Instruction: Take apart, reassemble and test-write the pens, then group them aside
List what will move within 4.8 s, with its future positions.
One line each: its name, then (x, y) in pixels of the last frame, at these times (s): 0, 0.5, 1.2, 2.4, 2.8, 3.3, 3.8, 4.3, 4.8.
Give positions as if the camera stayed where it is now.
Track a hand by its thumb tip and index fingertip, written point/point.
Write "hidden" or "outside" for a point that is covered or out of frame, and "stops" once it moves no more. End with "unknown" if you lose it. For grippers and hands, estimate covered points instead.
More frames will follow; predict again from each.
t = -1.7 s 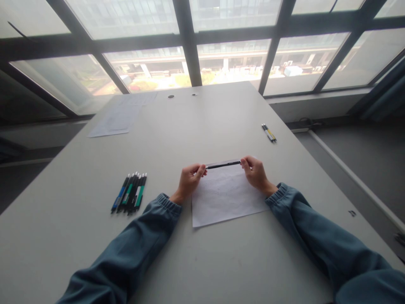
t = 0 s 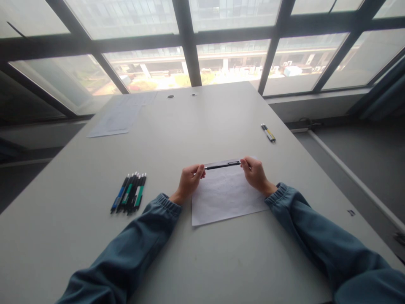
left hand: (204, 165)/(204, 177) (203, 165)/(203, 179) (203, 165)/(202, 180) (207, 168)/(206, 178) (208, 169)/(209, 173) (209, 174)/(207, 179) (206, 171)/(199, 183) (208, 171)/(208, 164) (209, 170)/(208, 169)
right hand: (241, 160)/(243, 169) (241, 160)/(244, 170) (241, 160)/(244, 171) (241, 158)/(243, 170) (234, 162)/(237, 172) (236, 162)/(242, 174) (232, 166)/(234, 172) (236, 163)/(238, 171) (237, 162)/(238, 171)

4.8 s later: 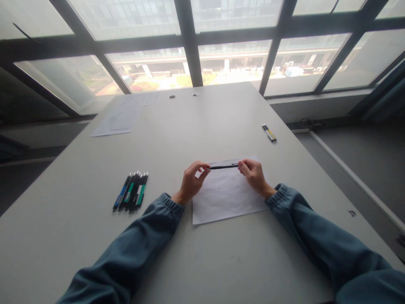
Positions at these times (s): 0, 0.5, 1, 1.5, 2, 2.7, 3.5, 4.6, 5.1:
black pen barrel: (225, 167) (225, 169) (225, 169) (225, 168) (225, 167) (226, 168) (225, 170) (230, 166) (239, 161)
left hand: (210, 170)/(209, 169) (209, 169)/(207, 176) (207, 169)/(206, 181) (204, 167)/(210, 169) (211, 171)/(209, 168) (209, 171)/(210, 168) (208, 170)/(211, 168) (213, 173)/(216, 169) (209, 167)/(210, 168)
right hand: (238, 162)/(239, 171) (238, 163)/(239, 172) (238, 164)/(239, 172) (238, 162)/(239, 171) (239, 161)/(241, 172) (239, 162)/(240, 172) (238, 164)/(239, 173) (242, 161)/(244, 169) (254, 155)/(255, 166)

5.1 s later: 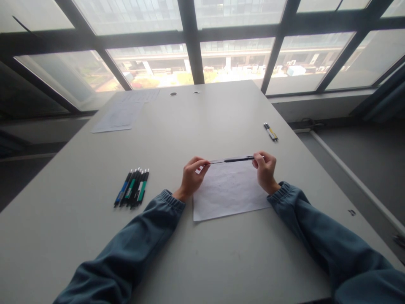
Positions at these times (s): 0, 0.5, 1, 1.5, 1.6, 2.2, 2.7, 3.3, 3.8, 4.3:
black pen barrel: (240, 159) (244, 149) (232, 157) stops
thin ink refill: (218, 161) (216, 160) (220, 162) (222, 163) (223, 163) (224, 163) (224, 168) stops
right hand: (255, 153)/(256, 164) (258, 149)/(257, 157) (242, 156)/(242, 157) (242, 161)/(240, 159) (242, 161)/(240, 160) (241, 159)/(238, 154) (233, 168)/(231, 170) (239, 164)/(237, 168) (238, 164)/(237, 169) (239, 160)/(239, 165)

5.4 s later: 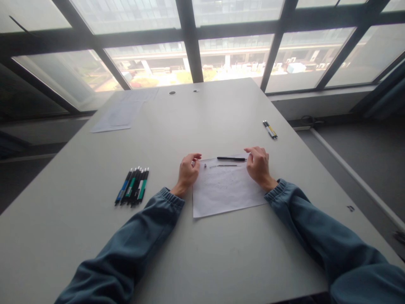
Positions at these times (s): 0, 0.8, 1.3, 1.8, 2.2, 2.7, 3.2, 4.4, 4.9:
left hand: (197, 161)/(201, 157) (210, 169)/(212, 167) (210, 169)/(210, 169) (209, 166)/(209, 166) (210, 166)/(211, 167) (212, 168)/(212, 168) (212, 168)/(212, 169) (206, 161)/(207, 158) (207, 165)/(207, 165)
right hand: (252, 156)/(244, 152) (235, 164)/(235, 166) stops

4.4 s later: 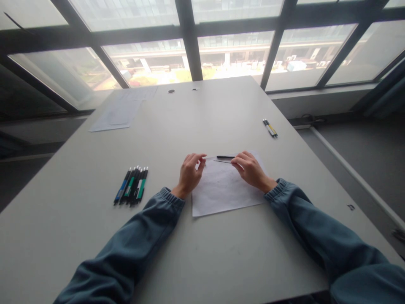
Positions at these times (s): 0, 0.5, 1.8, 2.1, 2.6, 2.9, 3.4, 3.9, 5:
thin ink refill: (225, 162) (226, 160) (222, 166) (223, 167) (222, 169) (222, 168) (223, 168) (217, 160) (214, 160)
left hand: (205, 160)/(207, 157) (206, 165)/(206, 164) (214, 168)/(216, 165) (216, 170)/(217, 168) (216, 171)/(217, 172) (215, 170)/(216, 170) (215, 170)/(216, 171) (210, 163)/(210, 165) (208, 162)/(209, 163)
right hand: (233, 164)/(231, 167) (234, 162)/(233, 165) (232, 165)/(230, 168) (231, 167)/(230, 171) (229, 170)/(229, 175) (240, 157)/(234, 154) (237, 159)/(236, 158) (239, 158)/(236, 159) (240, 157)/(237, 158)

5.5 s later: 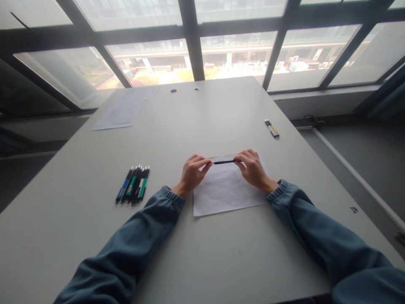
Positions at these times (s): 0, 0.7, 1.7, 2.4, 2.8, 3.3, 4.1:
left hand: (212, 164)/(213, 164) (212, 164)/(213, 165) (214, 166)/(213, 162) (214, 166)/(213, 161) (213, 165)/(211, 164) (214, 166)/(211, 164) (217, 169)/(211, 154)

